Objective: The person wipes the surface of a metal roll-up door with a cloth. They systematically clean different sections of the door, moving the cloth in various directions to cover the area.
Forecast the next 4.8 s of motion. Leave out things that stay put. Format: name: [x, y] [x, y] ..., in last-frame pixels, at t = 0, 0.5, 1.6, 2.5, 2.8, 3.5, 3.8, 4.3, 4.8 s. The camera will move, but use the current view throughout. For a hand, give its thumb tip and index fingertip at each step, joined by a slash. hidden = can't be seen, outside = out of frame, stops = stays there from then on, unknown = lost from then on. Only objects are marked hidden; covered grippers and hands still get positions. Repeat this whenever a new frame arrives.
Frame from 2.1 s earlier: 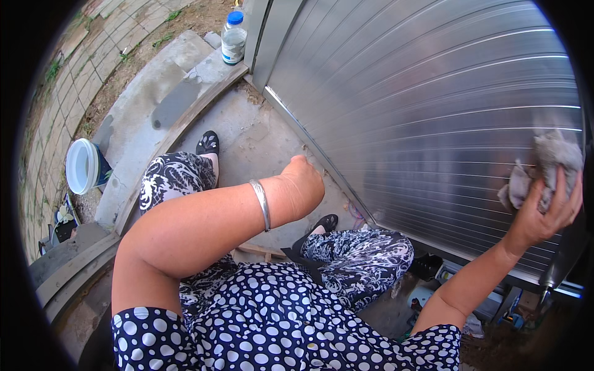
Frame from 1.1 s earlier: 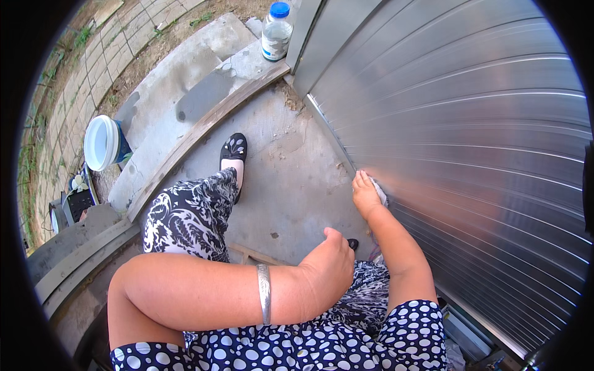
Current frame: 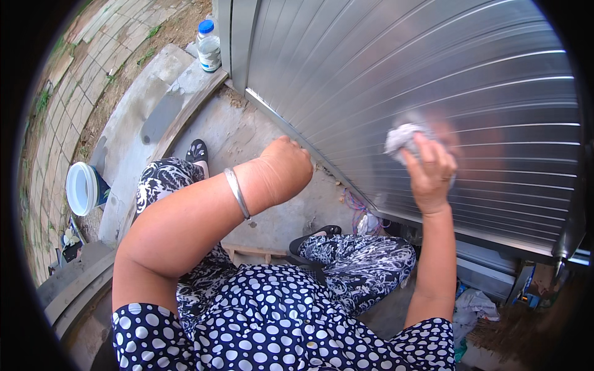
grey cleaning cloth: [410, 143] [343, 171] [371, 207] [569, 125] [575, 184] [485, 170] [407, 154] [333, 152] [294, 148]
left hand: [294, 186]/[293, 171] [294, 204]/[295, 197] [360, 229]/[398, 185] unknown
right hand: [410, 161]/[407, 152] [331, 178]/[326, 169] [389, 195]/[376, 179] [404, 228]/[400, 217] [454, 261]/[449, 257] [474, 246]/[470, 225] [478, 245]/[473, 230] [479, 239]/[472, 224] [475, 236]/[470, 225]

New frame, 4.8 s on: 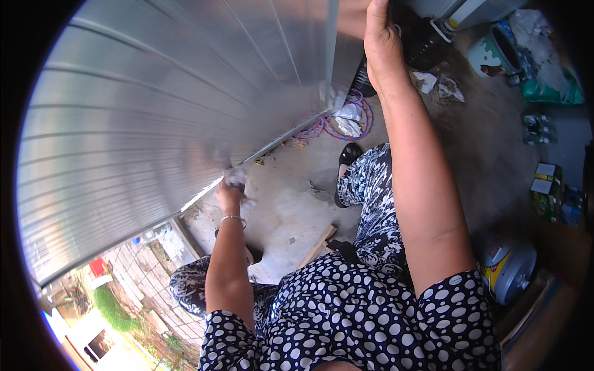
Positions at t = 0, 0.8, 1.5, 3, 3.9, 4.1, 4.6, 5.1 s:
grey cleaning cloth: [236, 181] [45, 197] [171, 179] [248, 169] [98, 176] [201, 167] [260, 163] [252, 146]
left hand: [233, 180]/[232, 173] [39, 226]/[36, 187] [149, 179]/[160, 158] [238, 167]/[240, 161] [58, 199]/[62, 159] [177, 159]/[182, 146] [256, 157]/[258, 152] [238, 144]/[244, 135]
right hand: [380, 0]/outside outside [469, 308]/outside [364, 3]/outside outside outside [345, 7]/[359, 4] [329, 8]/[356, 6]

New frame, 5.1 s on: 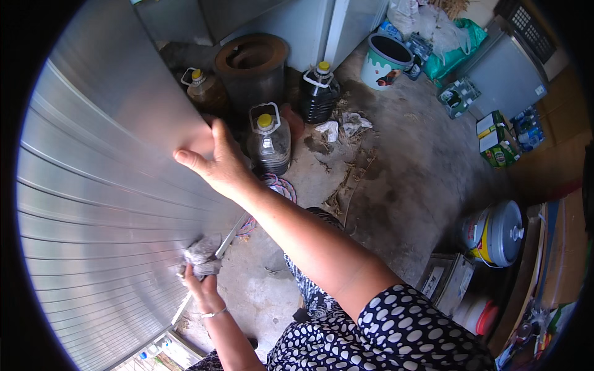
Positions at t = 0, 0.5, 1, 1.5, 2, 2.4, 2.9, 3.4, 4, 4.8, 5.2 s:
grey cleaning cloth: [200, 258] hidden [172, 259] [217, 251] [219, 253] [167, 261] [99, 267] [216, 244] [234, 242] [80, 292] [191, 256]
left hand: [188, 260]/[191, 251] [64, 288]/[58, 262] [156, 252]/[164, 240] [212, 244]/[216, 238] [213, 249]/[217, 241] [184, 279]/[156, 263] [77, 274]/[78, 246] [208, 240]/[210, 233] [224, 242]/[225, 236] [65, 313]/[60, 276] [181, 253]/[182, 244]
right hand: [177, 156]/[203, 131] [175, 154]/[200, 128] [177, 153]/[203, 121] [182, 153]/[205, 121] [189, 155]/[208, 124] [187, 152]/[208, 121] [192, 144]/[207, 124] [193, 145]/[206, 124] [201, 147]/[215, 122] [198, 141]/[209, 120] [196, 139]/[210, 122]

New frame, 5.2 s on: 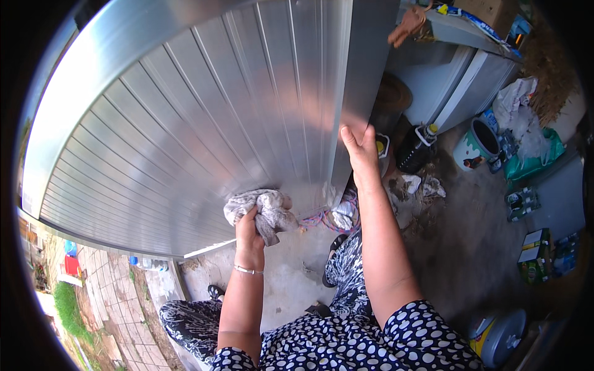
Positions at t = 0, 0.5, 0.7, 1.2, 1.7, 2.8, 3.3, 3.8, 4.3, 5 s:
grey cleaning cloth: [262, 211] [281, 230] [282, 231] [254, 197] [226, 141] [296, 222] [301, 131] [310, 163] [315, 210] [282, 177]
left hand: [255, 204]/[260, 199] [281, 225]/[282, 221] [282, 226]/[284, 223] [241, 191]/[248, 179] [204, 129]/[219, 111] [293, 216]/[297, 214] [277, 120]/[290, 109] [301, 155]/[303, 145] [313, 206]/[316, 204] [269, 172]/[280, 162]
right hand: [343, 128]/[352, 123] [345, 133]/[355, 121] [346, 133]/[355, 122] [339, 130]/[349, 123] [343, 128]/[350, 122] [343, 130]/[354, 121] [363, 123]/[353, 120] [377, 123]/[350, 117] [377, 129]/[360, 134] [373, 122]/[354, 118]

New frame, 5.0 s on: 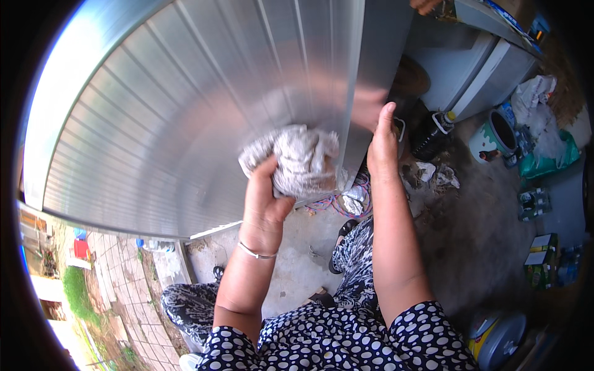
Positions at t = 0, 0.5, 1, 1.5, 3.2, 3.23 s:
grey cleaning cloth: [292, 160] [278, 153] [271, 194] [271, 183] [315, 180] [315, 177]
left hand: [279, 153]/[291, 143] [264, 144]/[271, 130] [280, 185]/[287, 178] [198, 191]/[199, 184] [148, 212]/[135, 200] [147, 213]/[134, 202]
right hand: [393, 105]/[373, 100] [370, 136]/[360, 140] [285, 212]/[272, 175] [283, 181]/[274, 154] [326, 161]/[315, 160] [327, 155]/[316, 153]

